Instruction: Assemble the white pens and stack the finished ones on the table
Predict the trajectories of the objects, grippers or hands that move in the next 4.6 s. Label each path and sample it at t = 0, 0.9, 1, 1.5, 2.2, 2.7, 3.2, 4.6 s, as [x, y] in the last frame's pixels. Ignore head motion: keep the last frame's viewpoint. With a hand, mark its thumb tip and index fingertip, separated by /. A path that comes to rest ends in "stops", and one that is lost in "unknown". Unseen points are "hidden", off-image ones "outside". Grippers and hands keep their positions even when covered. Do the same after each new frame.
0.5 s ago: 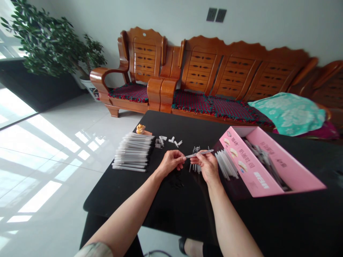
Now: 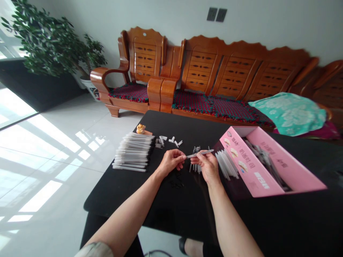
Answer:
white pen barrel: [199, 153] [200, 155] [202, 153] [201, 155] [198, 155] [183, 154] stops
left hand: [188, 155]/[185, 158] [189, 162]/[187, 161] [186, 156]/[185, 147] [178, 151]/[179, 149] [178, 148]/[177, 145] [175, 147]/[173, 147] [180, 149]/[177, 151] [177, 146]/[179, 149]
right hand: [198, 154]/[200, 153] [198, 154]/[200, 153] [200, 153]/[202, 153] [199, 154]/[201, 154] [199, 153]/[196, 153] [188, 161]/[184, 156] [188, 162]/[186, 157] [186, 159]/[183, 164]

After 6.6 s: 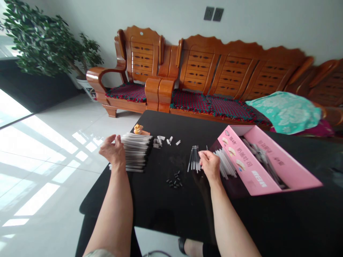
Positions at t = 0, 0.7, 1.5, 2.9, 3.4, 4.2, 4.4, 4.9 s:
white pen barrel: hidden [211, 155] [204, 154] [210, 151] [202, 153] [204, 153] [204, 153] [199, 157]
translucent pen cap: [169, 142] [169, 142] [169, 142] [169, 142] [169, 142] [171, 147] [171, 148] [178, 150]
left hand: [119, 136]/[117, 136] [165, 145]/[167, 144] [183, 163]/[181, 164] [178, 161]/[179, 162] [179, 154]/[179, 154] [172, 150]/[171, 146] [173, 153]/[173, 152] [177, 150]/[176, 150]
right hand: [201, 153]/[199, 154] [211, 152]/[210, 155] [206, 150]/[206, 153] [211, 151]/[213, 149] [206, 153]/[206, 151] [206, 153]/[207, 151] [206, 153]/[206, 151] [201, 154]/[197, 152]

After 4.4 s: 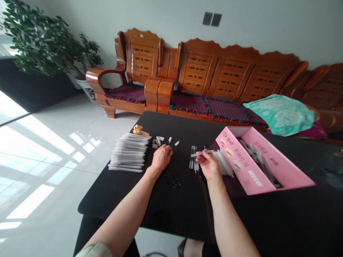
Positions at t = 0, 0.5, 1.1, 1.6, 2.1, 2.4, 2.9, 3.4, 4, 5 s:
white pen barrel: [203, 153] [197, 157] [196, 158] [197, 157] [198, 155] stops
translucent pen cap: [170, 148] [177, 151] [174, 156] [174, 156] hidden hidden hidden hidden hidden hidden
left hand: [171, 153]/[172, 152] [176, 150]/[175, 150] [174, 155]/[174, 154] [180, 174]/[178, 172] [181, 157]/[180, 157] [182, 156]/[181, 156] [183, 157]/[181, 158] stops
right hand: [204, 153]/[204, 151] [199, 154]/[196, 152] [198, 155]/[195, 153] [199, 155]/[196, 153] [199, 155]/[198, 153] [198, 155]/[198, 154] stops

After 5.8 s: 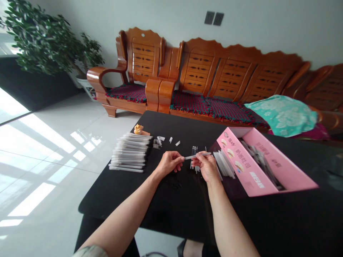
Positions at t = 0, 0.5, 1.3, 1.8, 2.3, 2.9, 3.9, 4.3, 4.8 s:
white pen barrel: [197, 156] [197, 156] [200, 159] [200, 155] [198, 155] [197, 157] [189, 151] [140, 139] hidden
translucent pen cap: hidden hidden [175, 154] [179, 155] [181, 157] [186, 159] hidden hidden hidden
left hand: [186, 157]/[183, 162] [188, 161]/[184, 162] [174, 157]/[175, 157] [178, 155]/[179, 155] [181, 158]/[182, 158] [184, 162]/[186, 164] [178, 152]/[178, 151] [128, 133]/[131, 132] [118, 135]/[118, 133]

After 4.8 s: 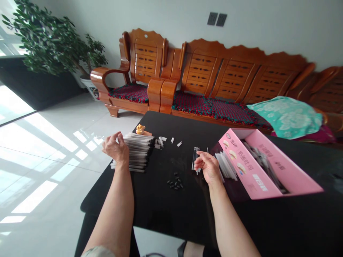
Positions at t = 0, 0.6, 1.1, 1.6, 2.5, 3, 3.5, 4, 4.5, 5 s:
white pen barrel: hidden hidden hidden hidden [201, 160] [201, 159] [206, 153] [203, 154] [202, 155] [195, 157]
thin pen refill: hidden hidden hidden [180, 159] [171, 151] [175, 150] [188, 160] [187, 160] [186, 160] hidden
thin pen refill: hidden [208, 158] [199, 154] [196, 156] stops
left hand: [120, 135]/[120, 133] [157, 140]/[160, 137] [163, 144]/[166, 143] [165, 148]/[168, 147] [171, 157]/[169, 154] [174, 153]/[173, 154] [184, 163]/[184, 163] [185, 163]/[186, 160] [185, 161]/[186, 154] [185, 153]/[187, 151]
right hand: [202, 154]/[199, 153] [218, 159]/[217, 158] [201, 160]/[201, 159] [213, 161]/[214, 162] [205, 153]/[204, 156] [207, 152]/[206, 155] [210, 153]/[211, 150] [206, 153]/[207, 151] [204, 154]/[205, 153] [198, 155]/[199, 154]

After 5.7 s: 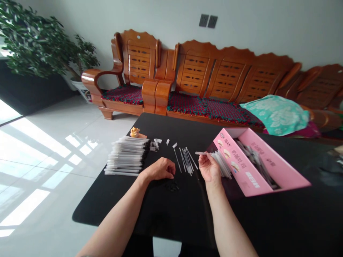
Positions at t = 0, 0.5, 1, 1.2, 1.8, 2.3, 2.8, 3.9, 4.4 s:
white pen barrel: [205, 153] [194, 156] [191, 156] stops
left hand: [173, 178]/[175, 176] [178, 162]/[177, 159] [179, 163]/[176, 160] [179, 163]/[176, 161] [179, 161]/[176, 159] [176, 155]/[176, 163] [177, 155]/[176, 161] [177, 156]/[177, 163] [178, 158]/[176, 164]
right hand: [206, 153]/[207, 153] [198, 155]/[198, 153] [195, 156]/[195, 154] stops

